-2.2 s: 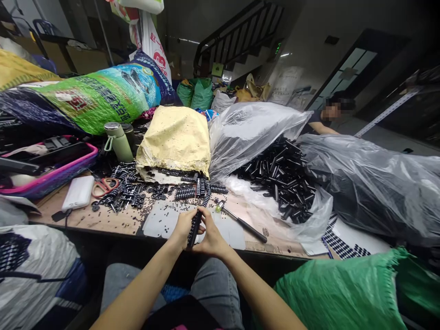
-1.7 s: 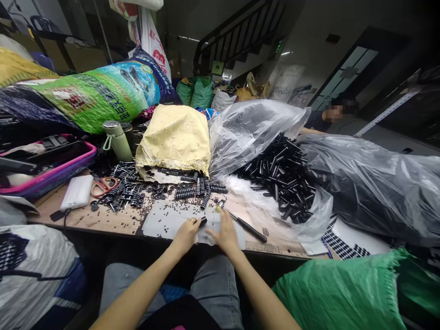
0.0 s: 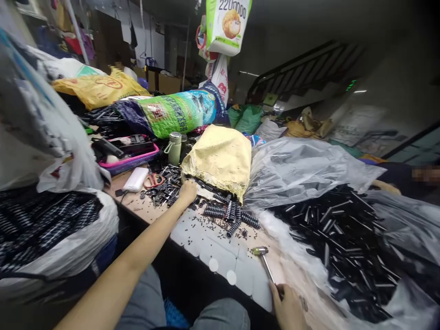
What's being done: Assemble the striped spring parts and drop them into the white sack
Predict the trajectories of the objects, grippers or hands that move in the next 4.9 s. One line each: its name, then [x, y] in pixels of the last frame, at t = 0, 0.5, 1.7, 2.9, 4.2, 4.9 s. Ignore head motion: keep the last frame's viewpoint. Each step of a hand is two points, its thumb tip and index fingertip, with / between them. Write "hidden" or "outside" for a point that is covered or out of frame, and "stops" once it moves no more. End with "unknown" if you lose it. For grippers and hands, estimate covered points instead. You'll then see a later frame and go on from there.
small hammer with black handle: [271, 277] [276, 289] [276, 289] [276, 289] [276, 289] [275, 282]
striped spring part: hidden hidden [212, 229] [220, 247] [219, 255] [222, 248]
left hand: [196, 187]/[195, 187] [205, 187]/[206, 187] [225, 232]/[221, 229] [230, 231]/[232, 231] [231, 235]/[230, 244] [215, 251]/[226, 248]
right hand: [271, 282]/[276, 291] [288, 247]/[288, 248] [266, 209]/[264, 211] [221, 278]/[237, 231] [212, 273]/[231, 232] [270, 277]/[271, 280]

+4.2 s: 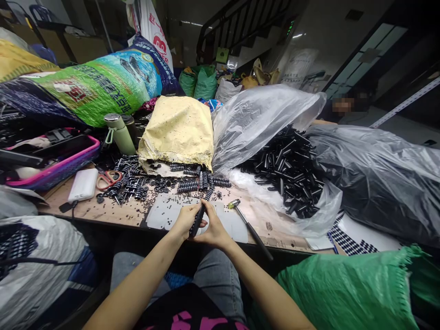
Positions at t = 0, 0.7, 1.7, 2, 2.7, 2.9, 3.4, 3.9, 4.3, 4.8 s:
small hammer with black handle: [250, 227] [248, 221] [223, 214] [243, 212] [253, 221] [249, 218] [255, 226] stops
striped spring part: [195, 223] [201, 215] [190, 212] hidden hidden hidden hidden hidden hidden hidden
black plastic strip: [199, 222] [206, 213] [194, 210] hidden hidden hidden hidden hidden hidden hidden
striped spring part: hidden hidden hidden hidden hidden [171, 173] [163, 210] [161, 202] [155, 209] [156, 209]
left hand: [203, 202]/[204, 209] [195, 219]/[205, 213] [184, 212]/[191, 205] outside [174, 171]/[175, 170] [171, 176]/[172, 173] [161, 213]/[165, 208] [167, 202]/[170, 196] [160, 202]/[165, 199] [160, 207]/[164, 200]
right hand: [193, 239]/[202, 199] [244, 219]/[246, 220] [219, 217]/[220, 225] [241, 214]/[244, 222] [254, 217]/[256, 221] [239, 208]/[240, 212] [191, 193]/[189, 193] [173, 186]/[172, 187] [170, 193]/[168, 193] [163, 204]/[160, 201]

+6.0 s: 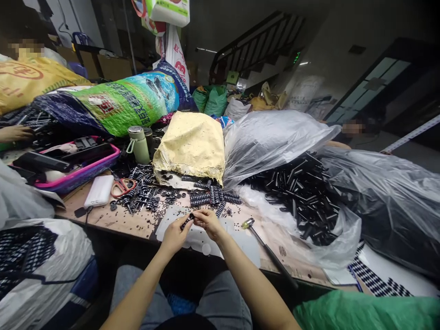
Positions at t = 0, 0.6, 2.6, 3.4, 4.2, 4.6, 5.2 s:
striped spring part: [186, 222] [204, 224] [200, 228] [220, 222] [205, 238] [208, 227] [206, 235]
black plastic strip: hidden hidden hidden [228, 222] [208, 237] [214, 231] [216, 235]
left hand: [191, 222]/[192, 214] [206, 225]/[206, 214] [206, 231]/[200, 218] [228, 228]/[222, 224] [211, 219]/[213, 217] [216, 227]/[214, 218] [209, 220]/[212, 215]
right hand: [195, 212]/[195, 214] [215, 228]/[211, 221] [252, 281]/[251, 283] [229, 233]/[230, 234] [204, 259]/[212, 216] [209, 255]/[218, 213] [212, 255]/[221, 212]

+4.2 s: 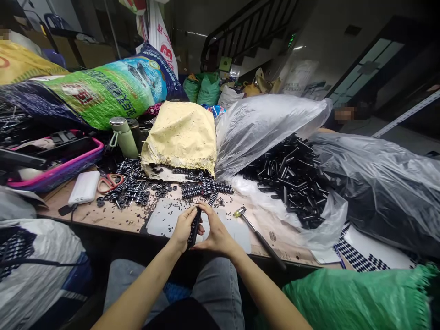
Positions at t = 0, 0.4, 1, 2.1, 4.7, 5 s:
small hammer with black handle: [259, 237] [259, 237] [259, 237] [259, 237] [249, 224] [253, 229]
striped spring part: [193, 228] [196, 218] [194, 226] [205, 222] hidden hidden
black plastic strip: [197, 227] [202, 221] [203, 225] [209, 220] hidden hidden
left hand: [199, 209]/[202, 208] [204, 217]/[203, 208] [197, 210]/[201, 206] [201, 228]/[209, 220] [182, 171]/[180, 170] [181, 180]/[180, 180]
right hand: [193, 249]/[200, 206] [198, 245]/[206, 203] [200, 245]/[209, 203] [218, 235]/[228, 214] [243, 231]/[246, 227] [245, 200]/[244, 197]

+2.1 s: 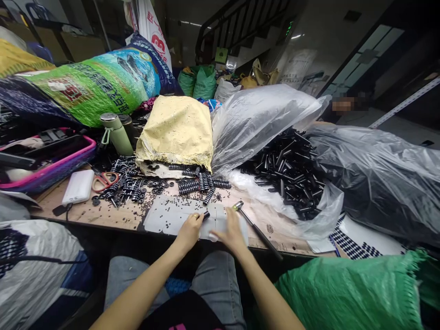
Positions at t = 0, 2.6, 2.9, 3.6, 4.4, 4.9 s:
small hammer with black handle: [256, 229] [247, 217] [251, 223] stops
striped spring part: hidden hidden [177, 172] hidden [199, 209] [157, 205]
black plastic strip: hidden hidden hidden [226, 197] [203, 214] hidden
left hand: [199, 223]/[206, 215] [178, 168]/[177, 166] [178, 176]/[177, 177] unknown
right hand: [216, 229]/[225, 209] [240, 225]/[244, 220] [242, 194]/[241, 191] [237, 190]/[234, 192] [202, 229]/[204, 209] [177, 228]/[178, 227]

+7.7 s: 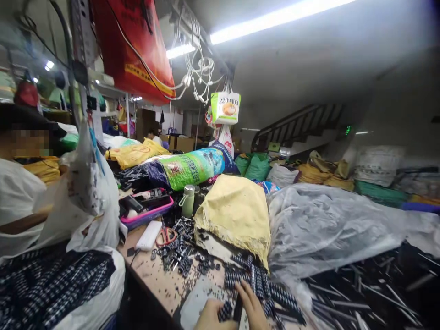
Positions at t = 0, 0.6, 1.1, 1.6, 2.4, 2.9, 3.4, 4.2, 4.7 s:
striped spring part: [231, 318] outside outside outside outside outside hidden hidden hidden
black plastic strip: [258, 322] outside outside outside outside outside hidden hidden hidden
striped spring part: hidden hidden hidden hidden hidden hidden hidden [237, 283] [249, 304]

